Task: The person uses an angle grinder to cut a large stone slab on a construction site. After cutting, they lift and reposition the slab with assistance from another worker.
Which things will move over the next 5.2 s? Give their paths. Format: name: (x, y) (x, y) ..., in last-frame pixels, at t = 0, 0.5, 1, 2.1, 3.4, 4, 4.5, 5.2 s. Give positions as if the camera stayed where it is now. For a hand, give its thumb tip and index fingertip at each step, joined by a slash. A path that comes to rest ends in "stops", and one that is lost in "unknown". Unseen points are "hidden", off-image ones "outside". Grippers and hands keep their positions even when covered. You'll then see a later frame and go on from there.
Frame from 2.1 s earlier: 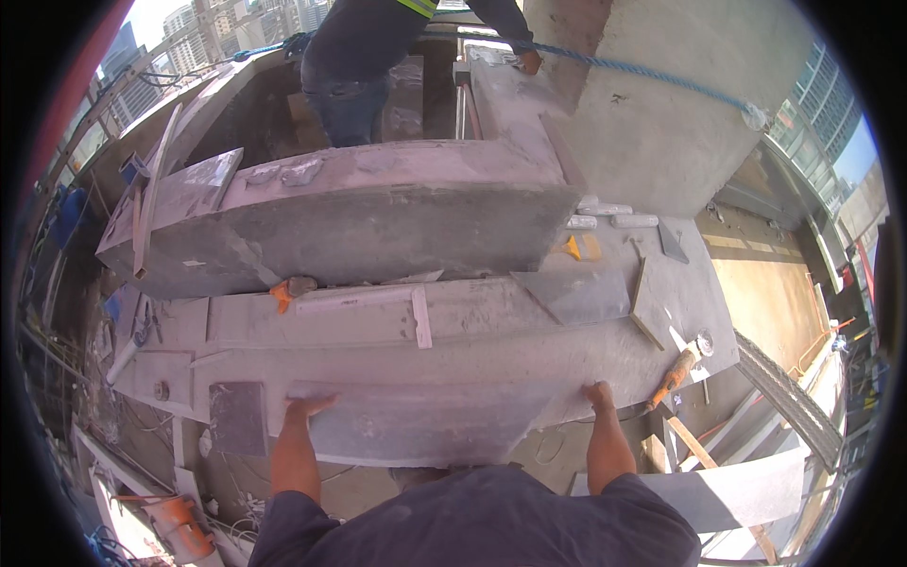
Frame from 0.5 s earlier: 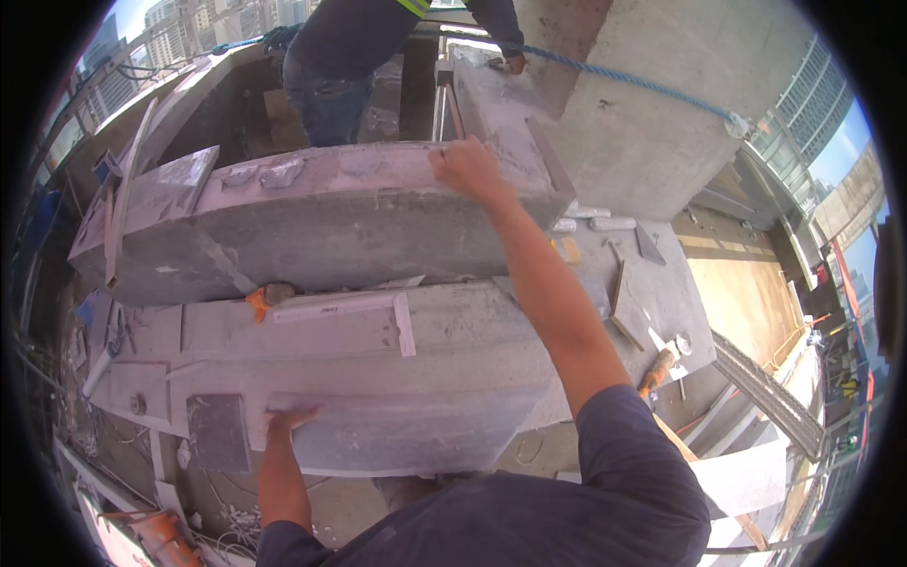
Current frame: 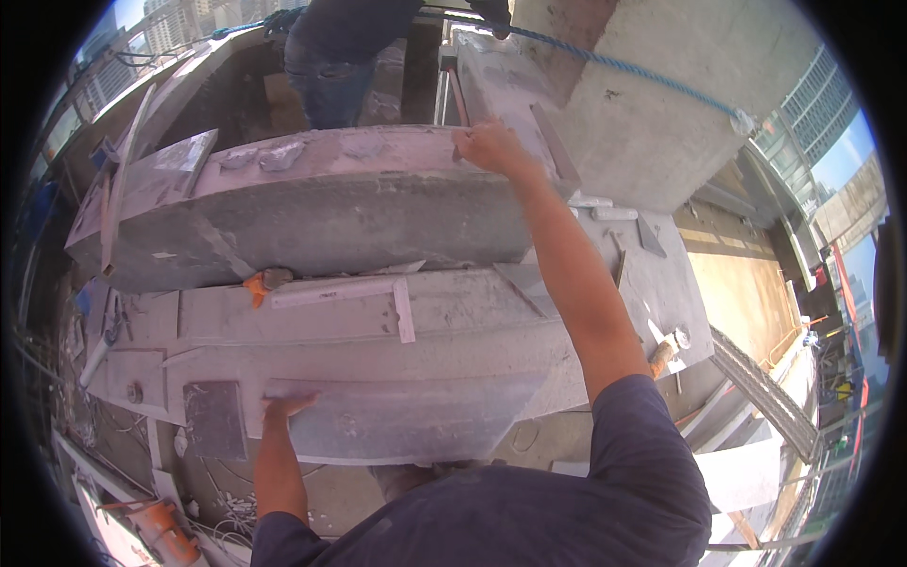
small dark stone piece: (459, 153) (466, 144) (470, 152) (562, 385) (557, 389) (556, 388) (544, 387) (553, 389)
right hand: (460, 131)/(462, 140) (467, 130)/(472, 143) (473, 131)/(481, 146) (560, 364)/(555, 384) (554, 377)/(552, 389) (554, 379)/(551, 390) (545, 382)/(546, 391) (548, 393)/(547, 392)

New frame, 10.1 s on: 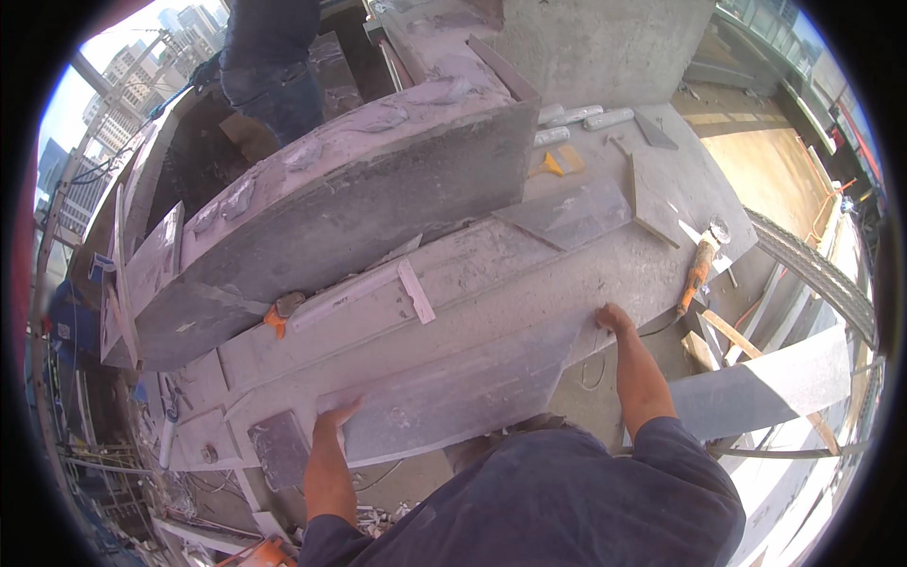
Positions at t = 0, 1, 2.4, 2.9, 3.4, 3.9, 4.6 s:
small dark stone piece: (598, 318) (599, 317) (600, 317) (602, 317) (613, 313) (608, 314) (591, 291)
right hand: (595, 314)/(597, 324) (598, 319)/(596, 323) (596, 312)/(598, 322) (594, 309)/(598, 320) (601, 310)/(605, 317) (602, 304)/(604, 319) (580, 298)/(584, 293)

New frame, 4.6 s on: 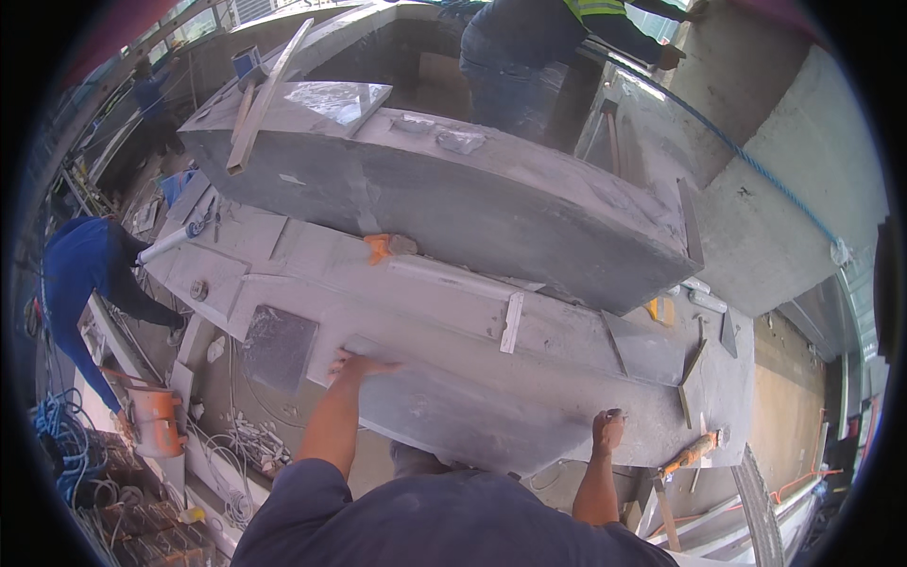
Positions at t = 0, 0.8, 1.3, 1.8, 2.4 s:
small dark stone piece: (614, 414) (493, 390) (493, 403) (492, 400) (518, 411)
right hand: (603, 413)/(608, 412) (487, 397)/(492, 387) (485, 405)/(489, 401) (483, 402)/(486, 399) (510, 412)/(514, 408)

